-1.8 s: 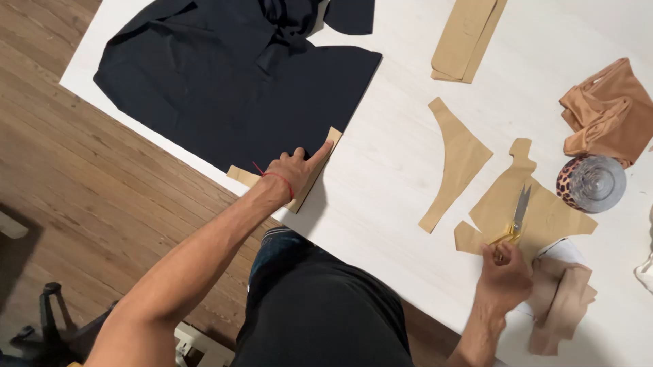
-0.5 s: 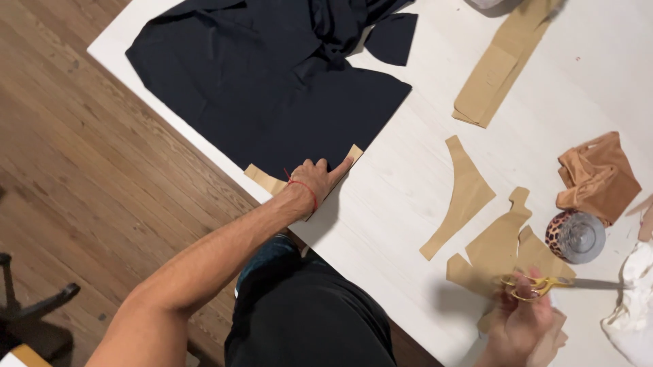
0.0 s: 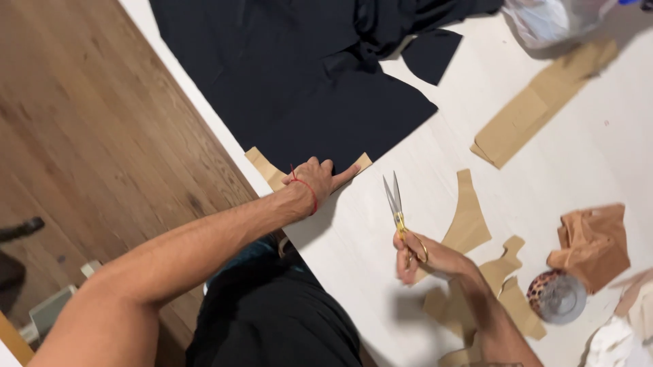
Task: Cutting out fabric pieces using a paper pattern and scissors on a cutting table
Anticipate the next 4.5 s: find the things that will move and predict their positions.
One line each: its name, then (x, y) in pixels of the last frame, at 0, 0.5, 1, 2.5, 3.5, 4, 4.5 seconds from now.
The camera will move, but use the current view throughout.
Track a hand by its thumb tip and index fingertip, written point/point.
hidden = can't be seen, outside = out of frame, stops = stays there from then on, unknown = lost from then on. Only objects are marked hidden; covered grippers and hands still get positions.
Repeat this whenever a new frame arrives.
gold-handled scissors: (399, 218) (395, 191) (393, 188) (392, 187) (388, 182) stops
left hand: (308, 191)/(361, 167) (310, 196)/(356, 167) stops
right hand: (406, 232)/(397, 251) (397, 209)/(405, 223) (398, 208)/(406, 216) (397, 207)/(400, 217) (393, 200)/(399, 211) (391, 200)/(400, 209) (395, 196)/(401, 206)

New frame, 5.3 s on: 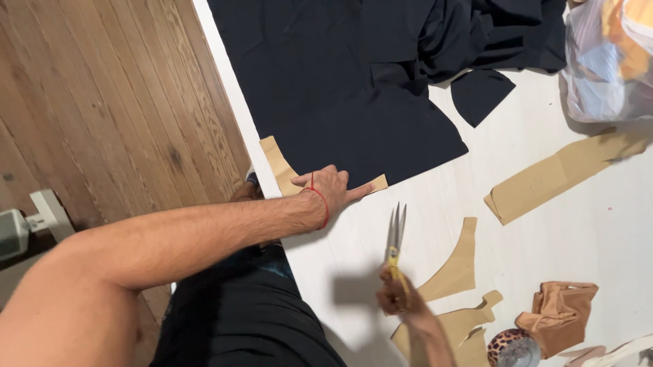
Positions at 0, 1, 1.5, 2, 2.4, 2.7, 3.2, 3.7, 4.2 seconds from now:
gold-handled scissors: (394, 255) (312, 233) (306, 231) (302, 225) (292, 215) (223, 185) (197, 149) (208, 145) (211, 143)
left hand: (308, 217)/(375, 186) (319, 196)/(365, 189) (277, 158)/(347, 189) (267, 145)/(343, 190) (267, 142)/(342, 188) (266, 137)/(342, 187) (263, 141)/(339, 192) (264, 136)/(340, 189) (262, 135)/(340, 187)
right hand: (389, 274)/(384, 280) (274, 235)/(308, 240) (274, 228)/(307, 237) (273, 219)/(303, 233) (269, 208)/(291, 232) (191, 157)/(228, 180) (166, 148)/(151, 158) (178, 143)/(167, 152) (184, 139)/(171, 147)

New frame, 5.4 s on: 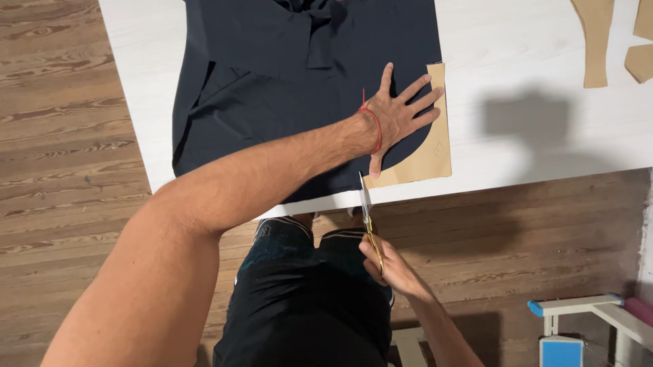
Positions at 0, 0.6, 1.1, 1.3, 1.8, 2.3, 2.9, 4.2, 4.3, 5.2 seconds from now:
gold-handled scissors: (367, 221) (367, 217) (365, 215) (366, 213) (365, 212) (364, 244) (422, 202) (419, 176) (419, 175) (404, 181)
left hand: (372, 180)/(442, 112) (366, 178)/(435, 114) (365, 175)/(435, 115) (366, 176)/(436, 114) (361, 168)/(437, 114) (372, 178)/(443, 111) (363, 177)/(434, 113) (383, 177)/(440, 114) (385, 174)/(443, 119) (385, 162)/(444, 125)
right hand: (360, 244)/(363, 254) (362, 236)/(363, 255) (358, 236)/(361, 251) (361, 232)/(361, 249) (356, 232)/(360, 247) (358, 273)/(358, 279) (395, 186)/(418, 188) (395, 179)/(430, 178) (395, 180)/(431, 177) (369, 180)/(414, 186)

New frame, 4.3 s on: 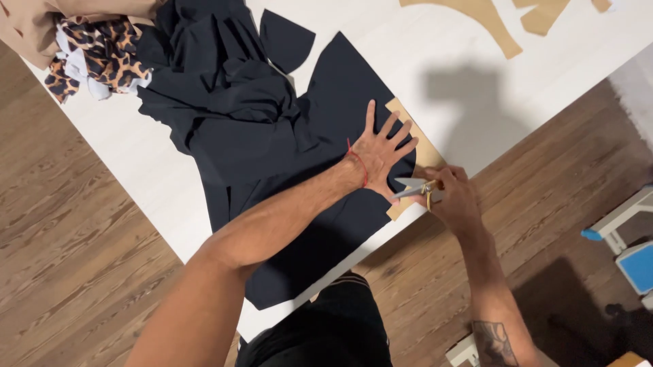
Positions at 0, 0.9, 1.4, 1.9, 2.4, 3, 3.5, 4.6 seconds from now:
gold-handled scissors: (424, 188) (417, 201) (415, 199) (412, 199) (413, 198) (419, 218) (386, 267) (361, 242)
right hand: (408, 201)/(435, 184) (391, 214)/(428, 200) (389, 215)/(425, 199) (386, 214)/(425, 200) (386, 213)/(424, 199) (391, 221)/(422, 205) (385, 279)/(367, 294) (343, 250)/(335, 268)

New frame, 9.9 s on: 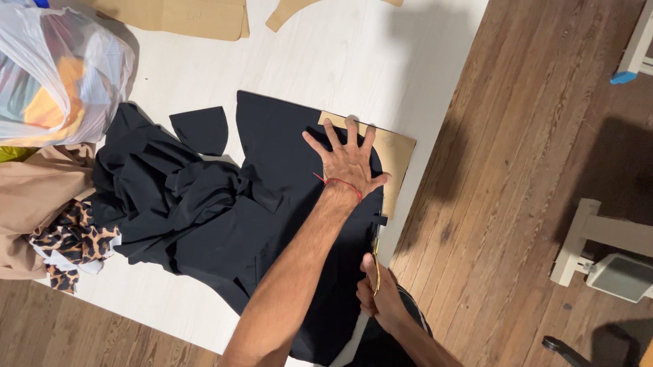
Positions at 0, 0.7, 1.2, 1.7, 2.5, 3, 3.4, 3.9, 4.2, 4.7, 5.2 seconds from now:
gold-handled scissors: (375, 247) (376, 243) (376, 243) (378, 238) (378, 235) (398, 267) (398, 246) (397, 243) (399, 241) (410, 238) (401, 239)
left hand: (390, 179)/(369, 128) (390, 181)/(370, 128) (391, 181)/(370, 127) (392, 182)/(370, 127) (390, 180)/(370, 125) (393, 180)/(372, 127) (399, 193)/(371, 131) (390, 213)/(371, 130) stops
right hand: (366, 255)/(364, 276) (367, 251)/(363, 271) (362, 250)/(370, 272) (371, 244)/(369, 269) (369, 241)/(367, 264) (394, 278)/(392, 298) (401, 257)/(400, 280) (398, 257)/(402, 281) (406, 250)/(404, 277) (418, 237)/(426, 268) (401, 247)/(409, 276)

